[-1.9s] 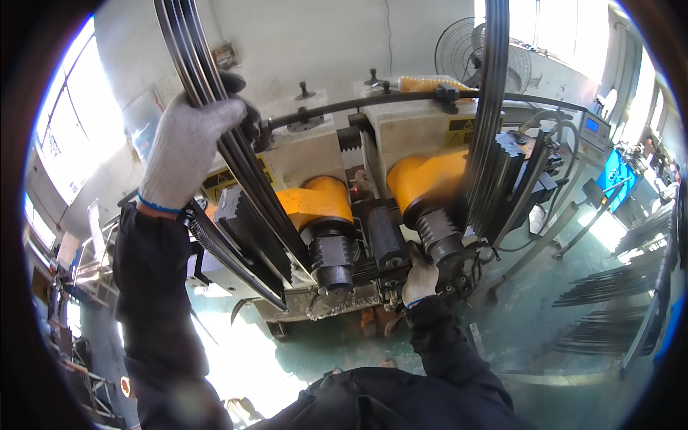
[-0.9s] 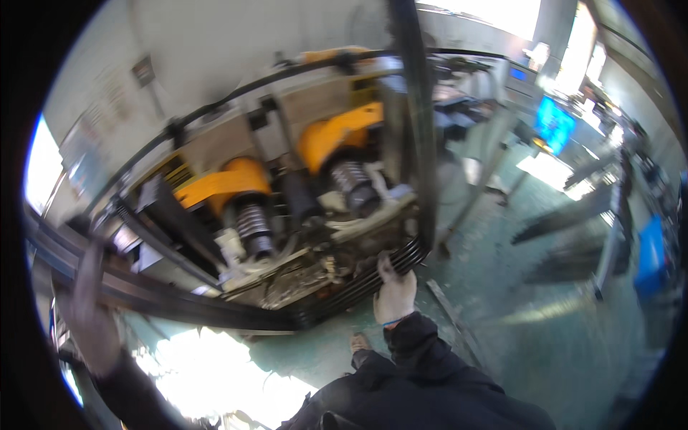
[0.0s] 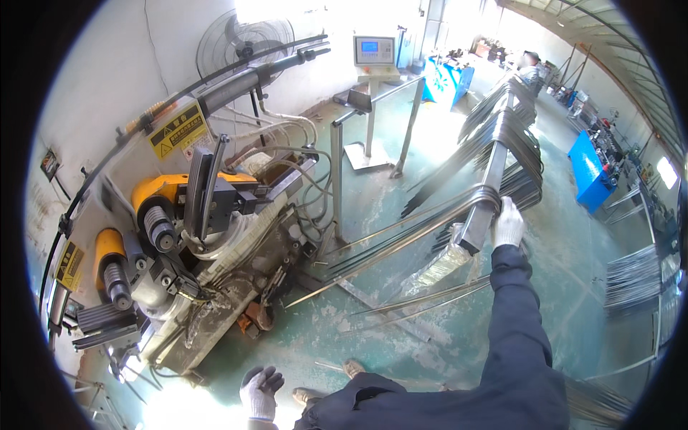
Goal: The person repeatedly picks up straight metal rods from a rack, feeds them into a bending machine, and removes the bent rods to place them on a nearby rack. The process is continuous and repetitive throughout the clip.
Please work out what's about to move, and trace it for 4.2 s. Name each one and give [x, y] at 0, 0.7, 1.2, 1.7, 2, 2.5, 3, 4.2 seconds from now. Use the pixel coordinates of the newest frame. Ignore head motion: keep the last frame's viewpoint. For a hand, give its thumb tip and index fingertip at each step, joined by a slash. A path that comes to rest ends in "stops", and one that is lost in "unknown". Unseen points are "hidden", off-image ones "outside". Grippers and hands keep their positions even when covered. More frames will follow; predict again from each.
left hand: [262, 376]/[262, 369] outside unknown
right hand: [504, 204]/[503, 199] [327, 352]/[327, 346] outside/[220, 425] outside outside outside outside [238, 342]/[229, 342]

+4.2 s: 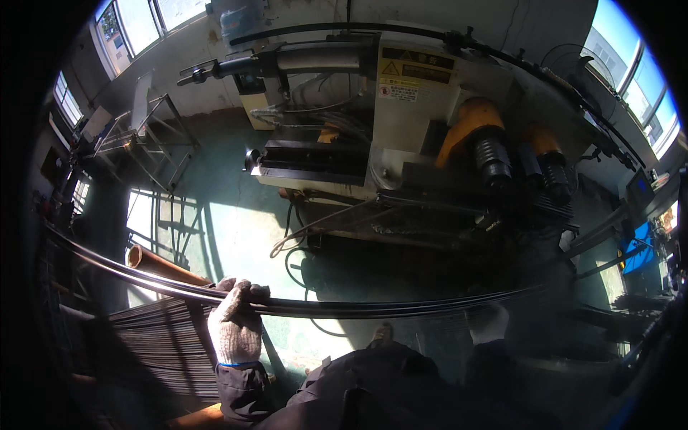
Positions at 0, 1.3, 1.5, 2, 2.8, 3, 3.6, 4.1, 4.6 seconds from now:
bundle of dark metal rods: [371, 311] [503, 205] [502, 209] [504, 208] [514, 210] [468, 188] [438, 184] [485, 205] [511, 259]
left hand: [237, 289]/[233, 279] [332, 151]/[344, 152] [282, 155]/[290, 153] [343, 154]/[352, 155] [345, 162]/[358, 163] [329, 158]/[342, 155] [202, 154]/[206, 150] [201, 151]/[210, 151] [243, 205]/[261, 206]
right hand: [492, 298]/[486, 290] [520, 211]/[519, 212] [513, 213]/[511, 209] [525, 209]/[523, 203] [519, 245]/[520, 240] [510, 267]/[511, 264] [446, 336]/[448, 340] [444, 324]/[443, 321] [454, 290]/[462, 294]

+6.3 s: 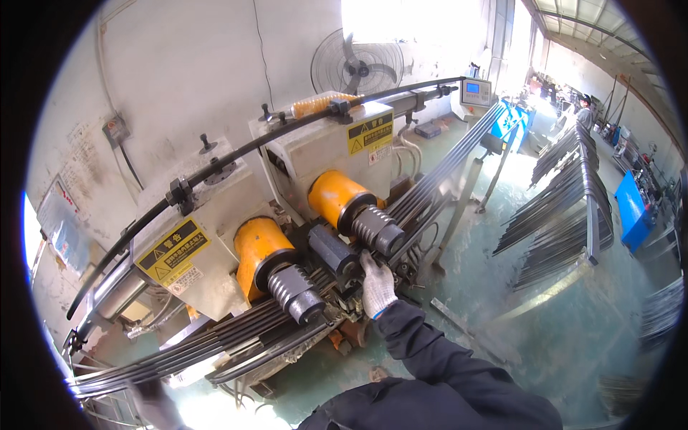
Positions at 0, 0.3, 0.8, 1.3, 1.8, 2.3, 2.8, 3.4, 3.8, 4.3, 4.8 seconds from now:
bundle of dark metal rods: [340, 275] [334, 282] [342, 284] [340, 279] [344, 279] [344, 278] [342, 278] [348, 280] [348, 273] [350, 276] [479, 322]
left hand: [134, 378]/[137, 362] [84, 331]/[88, 314] [135, 195]/[129, 177] [190, 167]/[182, 148] [194, 167]/[184, 150] [194, 164]/[186, 148] [167, 147]/[166, 134] [175, 169]/[173, 161] [172, 172]/[164, 165] [169, 178]/[171, 172] [190, 427]/[177, 403]
right hand: [364, 255]/[362, 250] [348, 245]/[348, 239] [346, 250]/[346, 243] [344, 251]/[339, 242] [343, 250]/[342, 242] [344, 249]/[342, 243] [340, 259]/[338, 251] [349, 256]/[348, 250] [345, 257]/[348, 249] [350, 269]/[343, 257] [491, 297]/[488, 296]

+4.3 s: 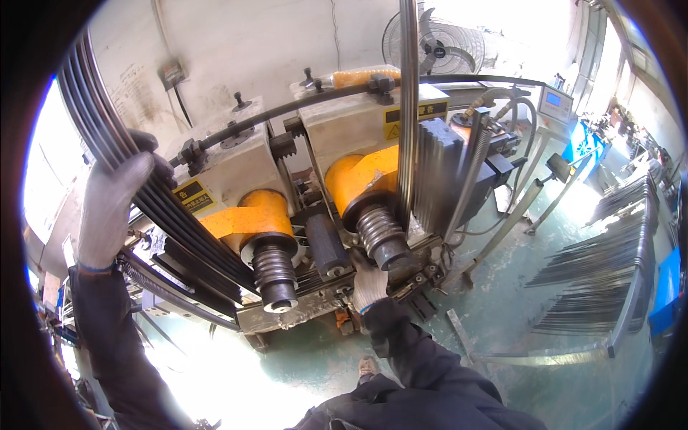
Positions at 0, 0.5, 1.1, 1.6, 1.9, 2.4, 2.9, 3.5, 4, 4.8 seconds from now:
bundle of dark metal rods: [335, 282] [466, 371] [625, 315] hidden hidden hidden hidden hidden hidden hidden
left hand: [142, 156]/[151, 147] [140, 366]/[140, 342] [405, 400]/[409, 391] outside outside unknown
right hand: [357, 263]/[354, 249] [491, 351]/[490, 347] [629, 322]/[632, 317] [590, 298]/[588, 286] [447, 367]/[447, 355] [312, 402]/[308, 392] outside outside outside outside

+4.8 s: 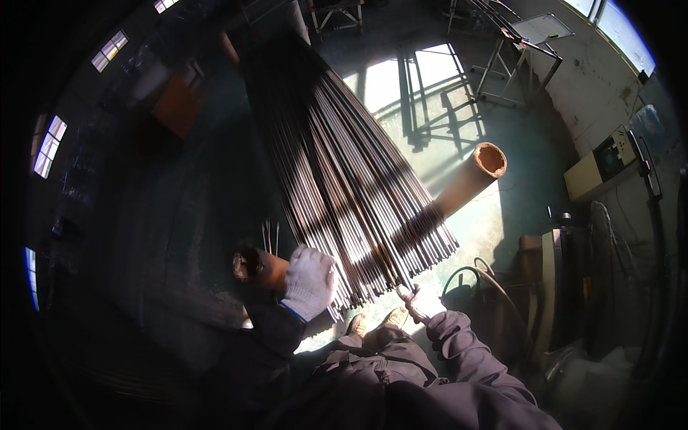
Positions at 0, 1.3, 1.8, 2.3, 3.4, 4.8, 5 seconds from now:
bundle of dark metal rods: [342, 172] outside outside outside outside [555, 423] outside
left hand: [333, 272]/[327, 265] [563, 406]/[569, 402] [596, 333]/[593, 338] [589, 352]/[587, 358] [594, 347]/[591, 354] [588, 199]/[585, 205] [589, 199]/[584, 209]
right hand: [399, 289]/[402, 296] outside outside outside outside outside outside

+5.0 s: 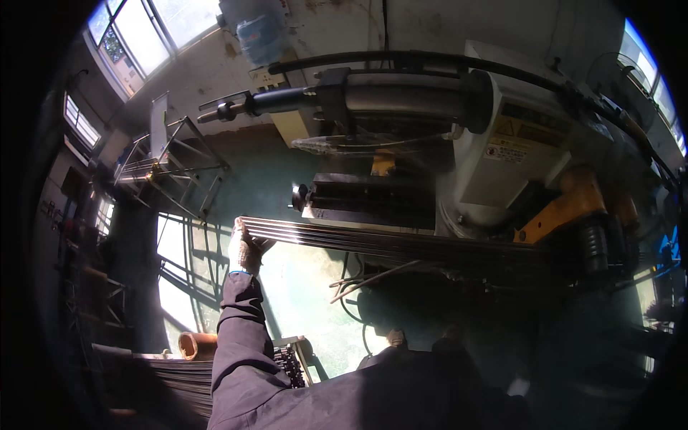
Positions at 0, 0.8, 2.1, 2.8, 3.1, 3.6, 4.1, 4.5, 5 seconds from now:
bundle of dark metal rods: [548, 260] [563, 291] [587, 270] [608, 268] [612, 276] [605, 274] [607, 276] [615, 276] [621, 277]
left hand: [233, 216]/[250, 213] [397, 276]/[397, 272] [387, 231]/[396, 219] [533, 84]/[508, 64] [626, 98]/[604, 69] [660, 152]/[656, 129] [660, 152]/[655, 130] [666, 160]/[662, 138] unknown
right hand: [511, 373]/[511, 371] [525, 324]/[527, 324] [599, 274]/[594, 268] [594, 249]/[594, 244] [603, 248]/[600, 242] [588, 249]/[588, 239] [594, 246]/[592, 240] [599, 248]/[596, 242] [601, 247]/[601, 242]

